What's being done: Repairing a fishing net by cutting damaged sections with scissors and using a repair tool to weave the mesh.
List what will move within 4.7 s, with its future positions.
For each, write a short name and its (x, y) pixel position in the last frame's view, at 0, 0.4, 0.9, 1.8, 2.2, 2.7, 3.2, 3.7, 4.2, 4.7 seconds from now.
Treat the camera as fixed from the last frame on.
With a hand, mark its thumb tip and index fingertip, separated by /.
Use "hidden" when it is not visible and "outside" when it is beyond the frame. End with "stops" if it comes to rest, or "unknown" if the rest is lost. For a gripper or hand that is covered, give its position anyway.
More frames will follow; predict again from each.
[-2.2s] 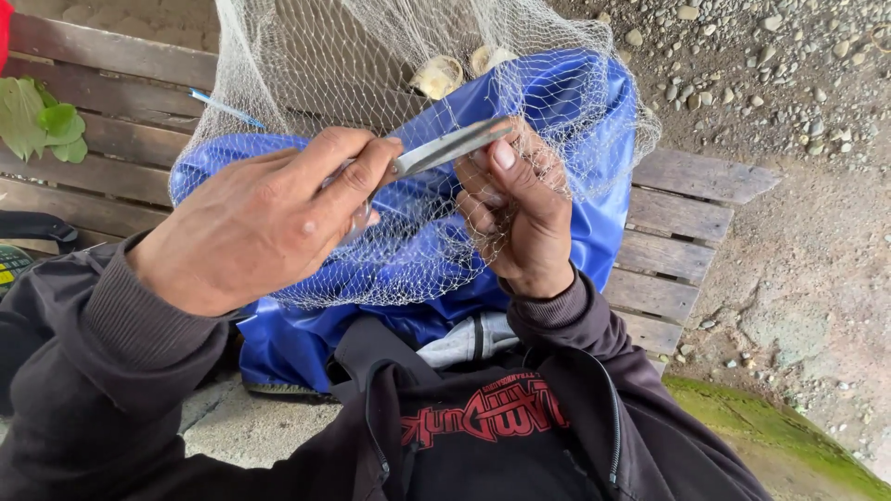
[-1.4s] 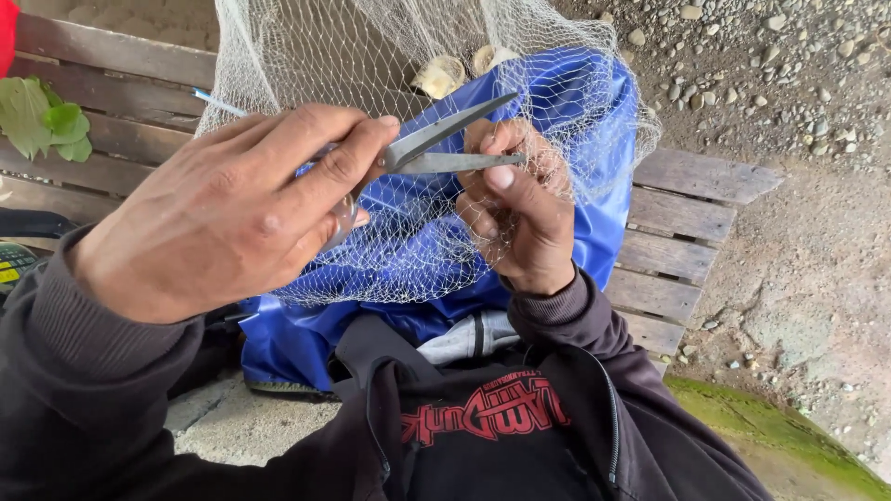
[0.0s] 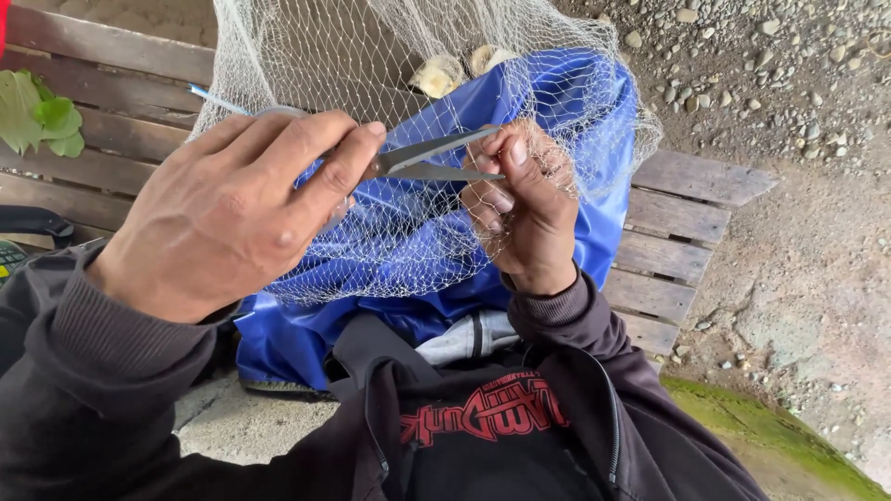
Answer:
metal scissors with clear handles: (377, 166) (376, 154) (369, 156) (370, 159) (384, 164) (376, 166) (361, 167) (414, 286) (472, 265) (477, 255)
white fishing net: (411, 132) (411, 134) (413, 136) (411, 137) (414, 137) (413, 138) (407, 139) (401, 144) stops
left hand: (340, 171)/(370, 128) (286, 144)/(363, 110) (278, 158)/(338, 119) (286, 175)/(356, 119) (293, 171)/(359, 129) (268, 185)/(349, 140) (270, 173)/(334, 131) (409, 364)/(447, 308) (463, 331)/(503, 275) (468, 323)/(511, 270)
right hand: (512, 144)/(491, 153) (511, 147)/(484, 154) (501, 150)/(483, 158) (499, 153)/(471, 160) (496, 155)/(474, 164) (491, 154)/(468, 174) (485, 157)/(455, 164) (501, 147)/(475, 151) stops

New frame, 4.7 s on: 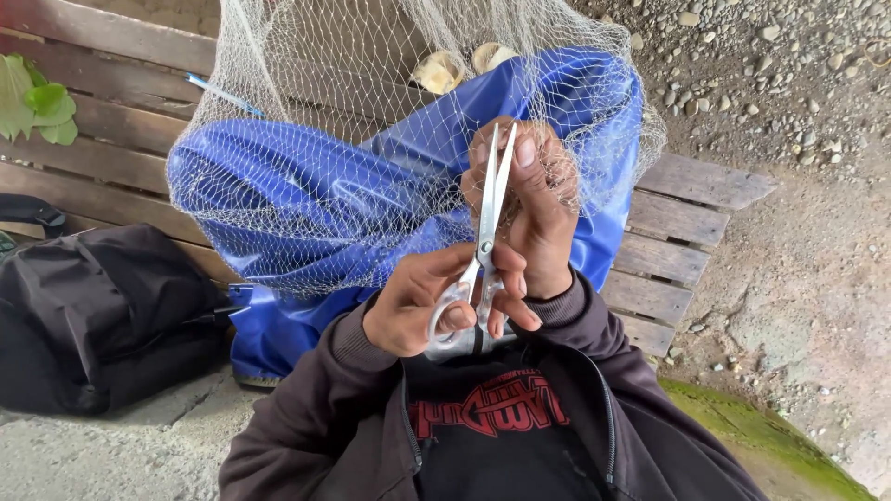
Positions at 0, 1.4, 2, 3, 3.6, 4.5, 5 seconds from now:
metal scissors with clear handles: (484, 249) (411, 263) (425, 233) (431, 177) stops
left hand: (474, 317)/(518, 265) (418, 340)/(457, 270) (445, 282)/(448, 210) (423, 189)/(416, 146) (425, 190)/(415, 146) (425, 189)/(418, 144) (427, 190)/(423, 144)
right hand: (515, 141)/(487, 146) (544, 153)/(515, 132) (537, 142)/(528, 125) (512, 158)/(491, 134) (513, 159)/(497, 135) (516, 159)/(495, 129) (515, 156)/(505, 138)

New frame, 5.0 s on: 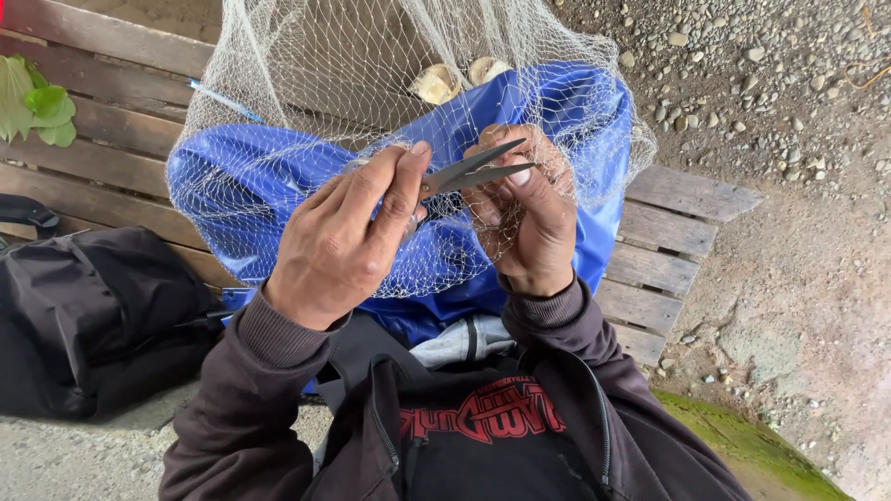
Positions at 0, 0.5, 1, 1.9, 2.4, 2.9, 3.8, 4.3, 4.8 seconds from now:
metal scissors with clear handles: (430, 185) (428, 187) (29, 255) hidden hidden hidden (190, 243) stops
white fishing net: (406, 138) (399, 139) (343, 166) (412, 153) (414, 152) (401, 161) (349, 142) (350, 161) (321, 171)
blue netting needle: hidden hidden hidden hidden hidden hidden (558, 336) (414, 259) (369, 233)
left hand: (425, 196)/(422, 151) (417, 193)/(408, 161) (69, 236)/(36, 228) (538, 277)/(554, 228) (504, 272)/(513, 278) (453, 260)/(470, 266) (509, 358)/(528, 281) (421, 271)/(452, 281) (349, 230)/(381, 267)
right hand: (511, 165)/(501, 147) (505, 161)/(499, 149) (480, 140)/(480, 99) (581, 210)/(550, 187) (567, 331)/(601, 299) (565, 302)/(586, 272) (547, 341)/(546, 329) (494, 312)/(476, 271) (399, 182)/(395, 140)

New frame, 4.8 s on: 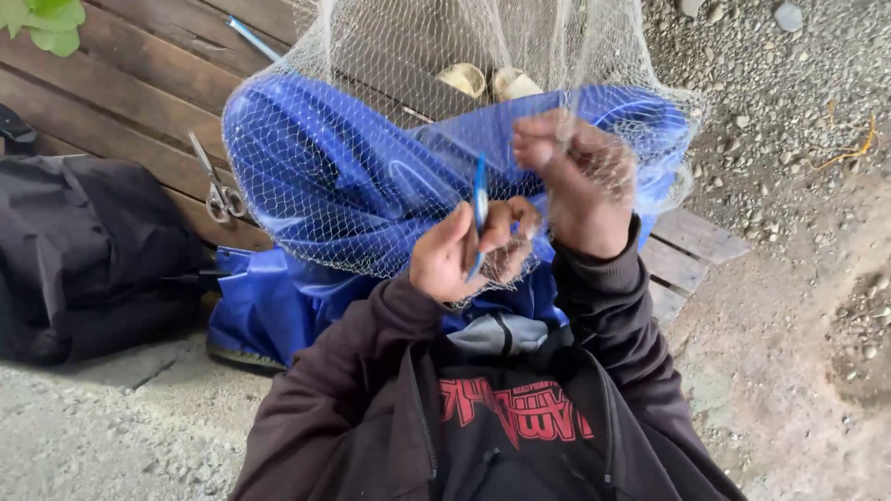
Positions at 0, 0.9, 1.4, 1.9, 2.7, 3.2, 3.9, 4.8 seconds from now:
white fishing net: (445, 139) (469, 133) (487, 132) (475, 133) (488, 128) (498, 132) stops
blue netting needle: (479, 212) (528, 305) (483, 343) (472, 320) (437, 273) (411, 233) (401, 218) (197, 168)
left hand: (464, 205)/(480, 248) (527, 313)/(523, 308) (492, 357)/(478, 331) (482, 341)/(466, 319) (445, 287)/(449, 289) (419, 242)/(430, 253) (408, 220)/(430, 229) (219, 178)/(220, 169)
right hand: (531, 167)/(522, 125) (646, 154)/(614, 133) (648, 144)/(597, 128) (583, 159)/(567, 134) (611, 149)/(593, 132) (636, 165)/(623, 170) (597, 176)/(609, 177) (590, 158)/(588, 153)

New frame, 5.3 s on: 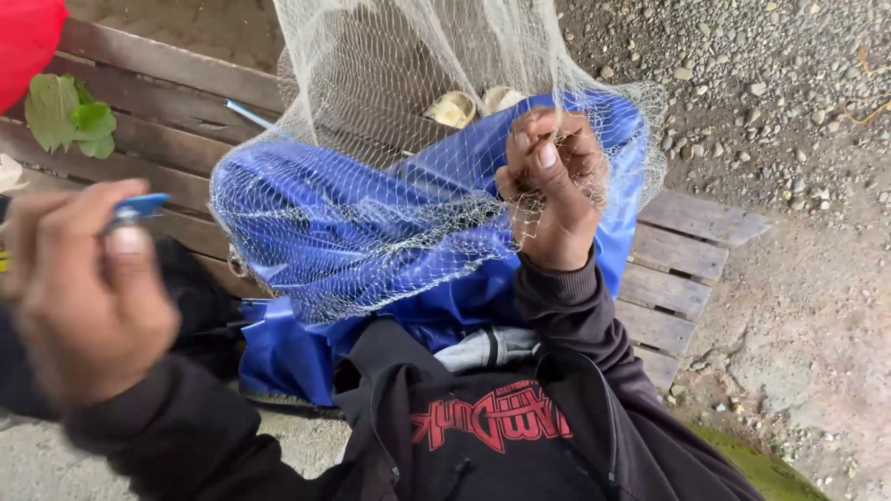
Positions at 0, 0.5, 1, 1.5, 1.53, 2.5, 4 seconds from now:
white fishing net: (425, 160) (440, 162) (440, 162) (414, 154) (413, 155) (426, 154) (464, 160)
blue netting needle: (125, 210) (455, 143) (452, 146) (488, 147) (488, 137) (423, 171) (435, 123)
left hand: (162, 228)/(165, 190) (455, 117)/(461, 128) (480, 171)/(480, 141) (559, 171)/(548, 169) (569, 186)/(563, 187) (472, 174)/(480, 174) (428, 109)/(466, 79)
right hand: (539, 147)/(536, 139) (527, 168)/(522, 154) (515, 177)/(512, 159) (513, 165)/(520, 153) (512, 166)/(518, 155) (513, 151)/(507, 134) (550, 146)/(550, 122)

